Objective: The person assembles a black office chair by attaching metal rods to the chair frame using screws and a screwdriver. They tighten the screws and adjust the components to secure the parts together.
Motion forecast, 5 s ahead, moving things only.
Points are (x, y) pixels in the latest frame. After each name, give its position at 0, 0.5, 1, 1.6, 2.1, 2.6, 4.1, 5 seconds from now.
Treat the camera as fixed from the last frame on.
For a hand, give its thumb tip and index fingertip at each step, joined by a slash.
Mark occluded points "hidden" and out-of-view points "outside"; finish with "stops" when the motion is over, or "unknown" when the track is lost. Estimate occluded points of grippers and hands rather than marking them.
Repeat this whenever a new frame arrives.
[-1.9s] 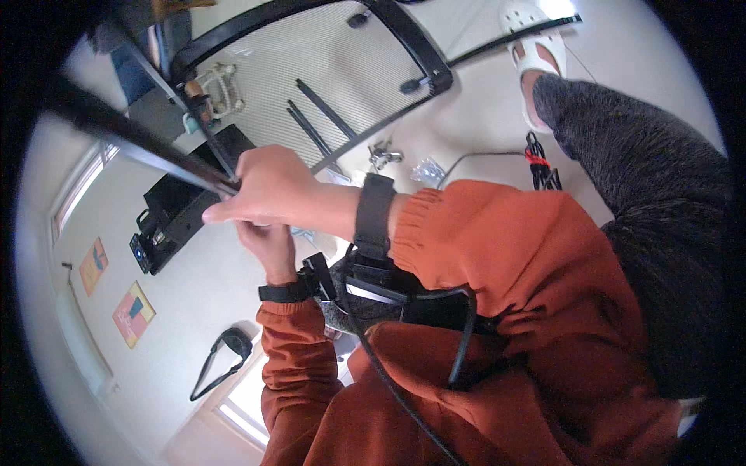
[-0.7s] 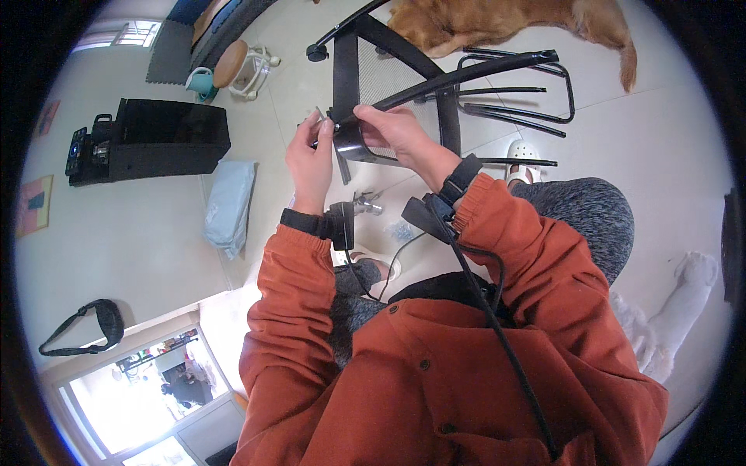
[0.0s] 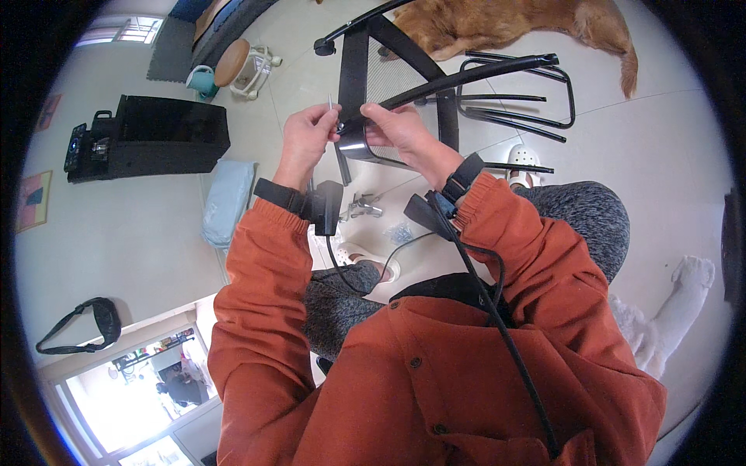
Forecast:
black mesh chair frame: (396, 82) (391, 78) (387, 80) (382, 76) (381, 73) (380, 69) (382, 59) (385, 59)
curved black metal rod with caster: (434, 85) (427, 73) (432, 63) (431, 60) (429, 59) (428, 53) (423, 50) (420, 50)
silver hex key: (330, 107) (328, 104) (331, 99) (331, 97) (329, 96) (328, 95) (322, 91) (324, 86)
left hand: (336, 111)/(341, 111) (333, 111)/(339, 110) (337, 105)/(341, 114) (334, 102)/(341, 109) (333, 102)/(338, 113) (332, 100)/(338, 108) (333, 110)/(332, 97) (331, 99)/(332, 95)
right hand: (362, 108)/(364, 120) (357, 102)/(360, 115) (358, 97)/(363, 107) (360, 96)/(366, 108) (358, 93)/(362, 107) (357, 91)/(364, 113) (359, 80)/(361, 100) (358, 76)/(359, 99)

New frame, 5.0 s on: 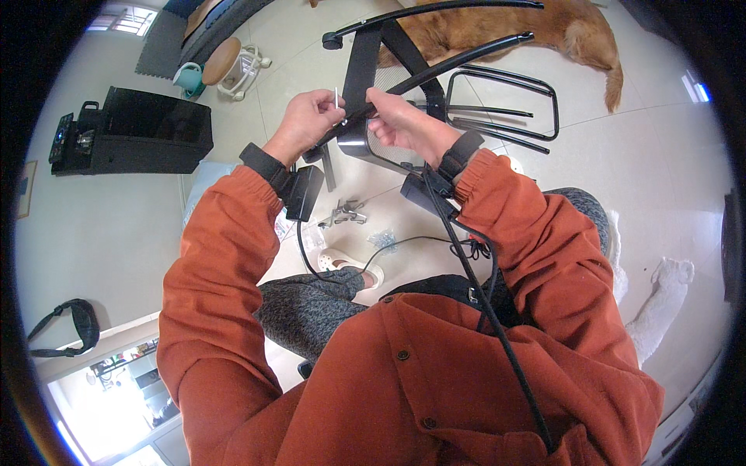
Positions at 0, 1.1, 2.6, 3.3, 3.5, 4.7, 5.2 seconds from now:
curved black metal rod with caster: (425, 76) (434, 78) (431, 85) (433, 89) stops
silver hex key: (337, 100) (333, 102) hidden (340, 120) (340, 121) (331, 120) (332, 101)
left hand: (343, 113)/(343, 109) (328, 104)/(331, 105) (317, 120)/(328, 112) (333, 122)/(329, 114) (333, 122)/(328, 115) (329, 107)/(325, 116) (336, 102)/(332, 107)

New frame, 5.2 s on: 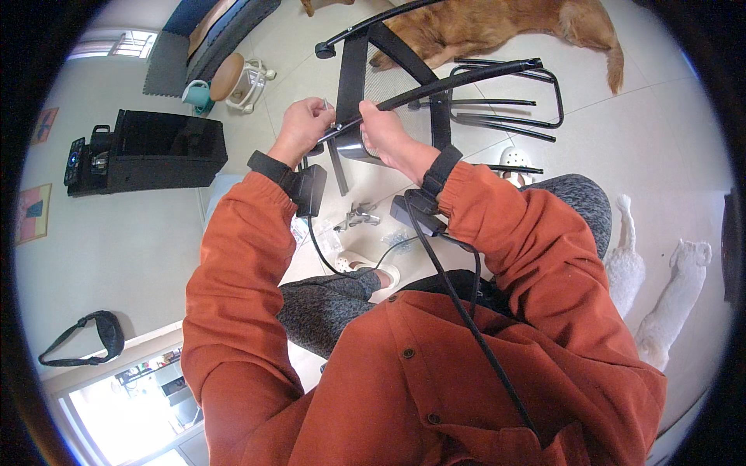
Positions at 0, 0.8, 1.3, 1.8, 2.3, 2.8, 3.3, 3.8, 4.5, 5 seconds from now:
curved black metal rod with caster: (427, 90) (427, 93) (430, 106) (431, 106) (433, 102) (432, 93) (431, 89) (429, 86) (433, 96) (432, 87)
silver hex key: (330, 110) (334, 124) (335, 123) (336, 100) (339, 97) (341, 96) (344, 95) (344, 96) (345, 92) (340, 96)
left hand: (334, 110)/(331, 116) (324, 138)/(331, 126) (322, 133)/(329, 119) (341, 105)/(343, 103) (340, 104)/(342, 101) (343, 104)/(345, 99) (345, 102)/(349, 100) (343, 105)/(348, 100) (344, 104)/(348, 96) (344, 101)/(344, 101)
right hand: (361, 102)/(360, 115) (356, 107)/(360, 118) (362, 111)/(364, 122) (364, 108)/(365, 122) (365, 105)/(367, 118) (362, 105)/(369, 116) (365, 101)/(373, 130) (364, 99)/(375, 129) (364, 97)/(375, 123) (366, 98)/(377, 116)

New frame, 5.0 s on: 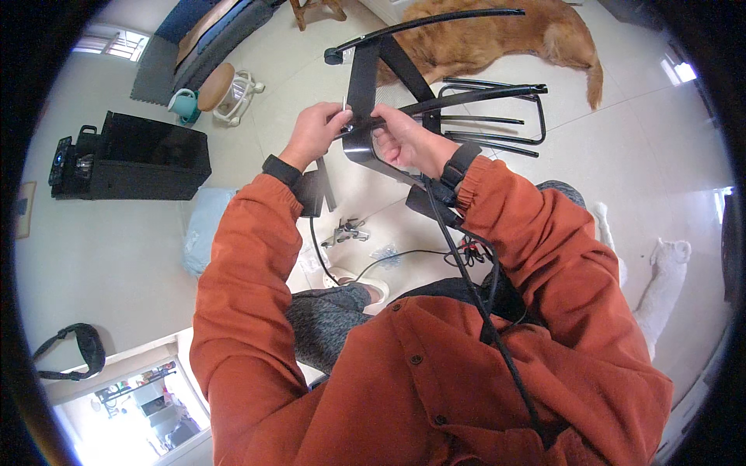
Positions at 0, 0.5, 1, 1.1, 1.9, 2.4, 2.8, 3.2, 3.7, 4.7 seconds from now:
silver hex key: (344, 108) (339, 112) (341, 109) (344, 106) (347, 105) (344, 116) (342, 125) (342, 127) (340, 128) (335, 129)
left hand: (348, 113)/(347, 113) (344, 118)/(345, 116) (345, 118)/(345, 114) (344, 119)/(345, 113) (346, 119)/(347, 108) (336, 128)/(345, 115) (335, 126)/(340, 116) (341, 128)/(330, 132) (341, 122)/(342, 142) (336, 131)/(333, 128)
right hand: (370, 111)/(380, 129) (367, 112)/(375, 131) (371, 110)/(376, 131) (371, 110)/(374, 132) (369, 111)/(374, 129) (371, 109)/(374, 130) (371, 107)/(374, 130) (372, 111)/(372, 131) (368, 110)/(373, 134) (364, 114)/(364, 136)

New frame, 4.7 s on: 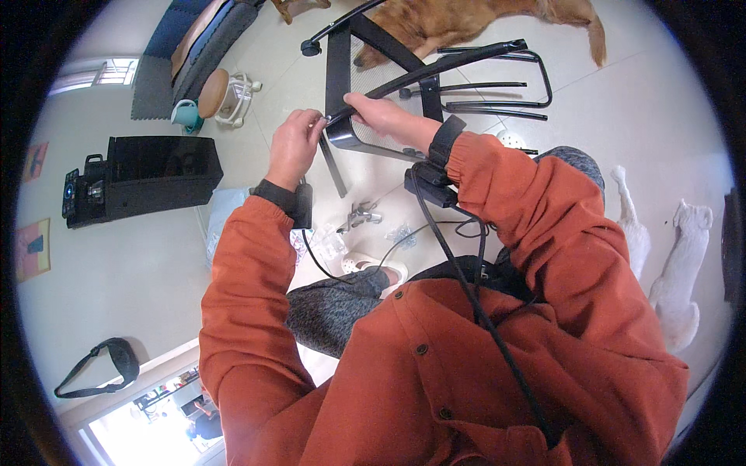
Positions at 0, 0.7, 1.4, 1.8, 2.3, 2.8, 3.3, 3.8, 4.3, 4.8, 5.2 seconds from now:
black mesh chair frame: (382, 82) (394, 90) (382, 102) (386, 102) (363, 114) (370, 139) (396, 152) (412, 154) (413, 146) (409, 133) (412, 135)
curved black metal rod with caster: (414, 75) (377, 66) (322, 71) (326, 61) (282, 100) (292, 167) (341, 186) (364, 188) (374, 191) (358, 181) (355, 180)
small silver wrench: hidden hidden (344, 114) (347, 130) (350, 143) (344, 165) (365, 176) (383, 185) (398, 194) (399, 201) hidden
left hand: (324, 122)/(321, 119) (321, 122)/(322, 118) (314, 136)/(307, 118) (338, 126)/(316, 106) (300, 150)/(294, 141) (313, 193)/(315, 190) (359, 206)/(360, 199) (384, 209)/(380, 198) (389, 210)/(389, 196) (401, 207)/(391, 198) (402, 210)/(391, 199)
right hand: (348, 100)/(354, 122) (354, 115)/(353, 130) (348, 122)/(349, 138) (351, 136)/(355, 142) (346, 149)/(361, 156) (344, 172)/(344, 170) (364, 196)/(366, 196) (387, 204)/(389, 206) (394, 196)/(399, 197) (401, 202)/(402, 200) (405, 201)/(404, 200)

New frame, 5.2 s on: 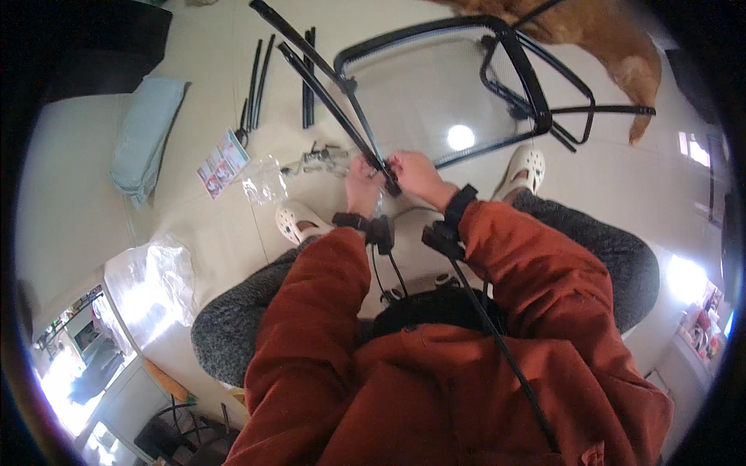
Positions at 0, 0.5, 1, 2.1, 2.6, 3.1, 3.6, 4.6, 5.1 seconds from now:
curved black metal rod with caster: (338, 114) (329, 126) (331, 116) (329, 126) (327, 126) (338, 145) (376, 139) (446, 107) (458, 108)
left hand: (382, 175)/(374, 156) (384, 177)/(377, 164) (385, 174)/(380, 162) (383, 174)/(380, 164) (385, 173)/(381, 165) (385, 171)/(380, 165) (391, 166)/(386, 157) (398, 162)/(399, 166) (394, 156)/(388, 156)
right hand: (394, 167)/(391, 164) (397, 173)/(392, 167) (398, 165)/(395, 166) (391, 180)/(393, 166) (394, 171)/(392, 166) (392, 166)/(392, 167) (371, 159)/(395, 175) (396, 136)/(408, 150) (403, 132)/(414, 149)

